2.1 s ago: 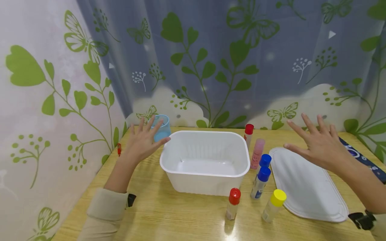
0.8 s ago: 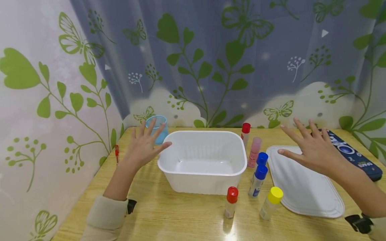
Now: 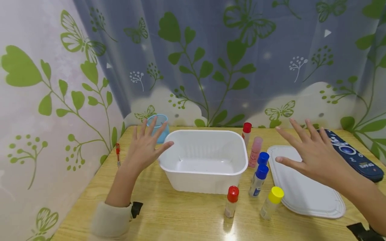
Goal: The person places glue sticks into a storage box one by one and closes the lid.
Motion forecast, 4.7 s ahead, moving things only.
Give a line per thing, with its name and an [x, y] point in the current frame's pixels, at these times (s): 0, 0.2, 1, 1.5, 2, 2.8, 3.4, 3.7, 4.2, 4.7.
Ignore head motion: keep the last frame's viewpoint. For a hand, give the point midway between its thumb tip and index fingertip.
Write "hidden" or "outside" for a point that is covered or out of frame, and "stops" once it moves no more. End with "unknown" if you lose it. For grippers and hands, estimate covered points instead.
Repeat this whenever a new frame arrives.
clear glue stick with red cap: [232, 202] [232, 202] [232, 202] [232, 202] [231, 201] [225, 190] [211, 170] [201, 159] [189, 144] [185, 146]
right hand: [272, 142] [268, 148] [240, 181] [231, 186] [230, 187] [225, 176] [211, 152] [202, 140] [189, 126] [183, 132]

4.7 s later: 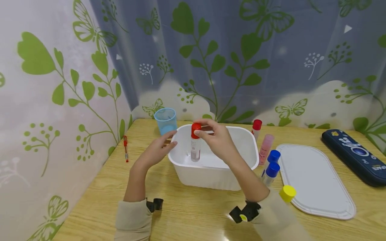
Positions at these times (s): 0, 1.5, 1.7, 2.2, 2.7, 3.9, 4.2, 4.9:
clear glue stick with red cap: [196, 142] [186, 161] stops
right hand: [194, 127] [185, 157] [184, 157] [184, 156] [206, 145] [282, 185] [282, 186] [284, 177]

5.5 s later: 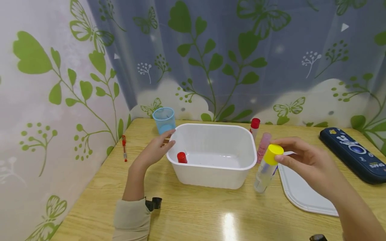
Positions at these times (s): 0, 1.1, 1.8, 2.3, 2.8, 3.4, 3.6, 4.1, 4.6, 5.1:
clear glue stick with yellow cap: [268, 168] [222, 137] [206, 142] [205, 151] [203, 156] [202, 159] stops
right hand: [270, 150] [222, 118] [204, 128] [202, 140] [200, 150] [199, 155] [199, 156] [199, 156] [198, 153] [227, 141]

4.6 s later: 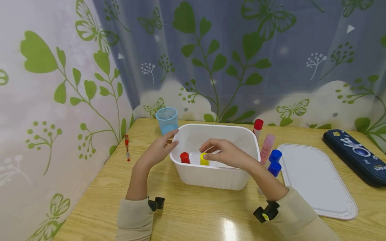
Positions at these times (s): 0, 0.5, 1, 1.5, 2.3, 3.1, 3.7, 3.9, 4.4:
clear glue stick with blue cap: [273, 172] [273, 172] [273, 172] [273, 178] [275, 172] [276, 143] [243, 143] [236, 147] [232, 154]
right hand: [202, 153] [231, 142] [272, 154] [270, 162] [273, 157] [276, 126] [243, 125] [235, 131] [229, 141]

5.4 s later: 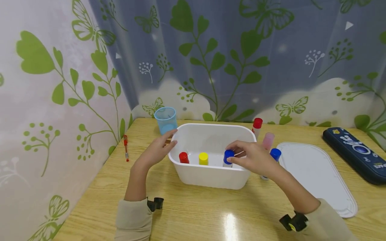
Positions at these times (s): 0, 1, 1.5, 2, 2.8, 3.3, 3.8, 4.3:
white glue stick with blue cap: [273, 159] [273, 159] [273, 159] [273, 159] [273, 159] [272, 165] [271, 164] [275, 151]
right hand: [225, 154] [224, 157] [225, 157] [224, 157] [267, 145] [269, 151] [269, 149] [274, 134]

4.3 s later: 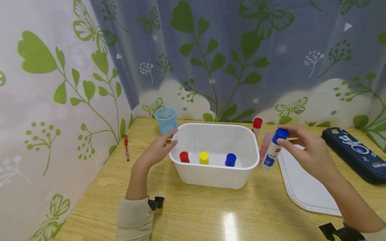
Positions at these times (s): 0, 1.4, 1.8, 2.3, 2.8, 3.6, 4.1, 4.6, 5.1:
white glue stick with blue cap: [275, 148] [213, 124] [199, 127] [190, 137] [188, 144] [187, 149] stops
right hand: [274, 134] [210, 111] [196, 115] [186, 123] [186, 134] [185, 144] [184, 143] [186, 135] [230, 116]

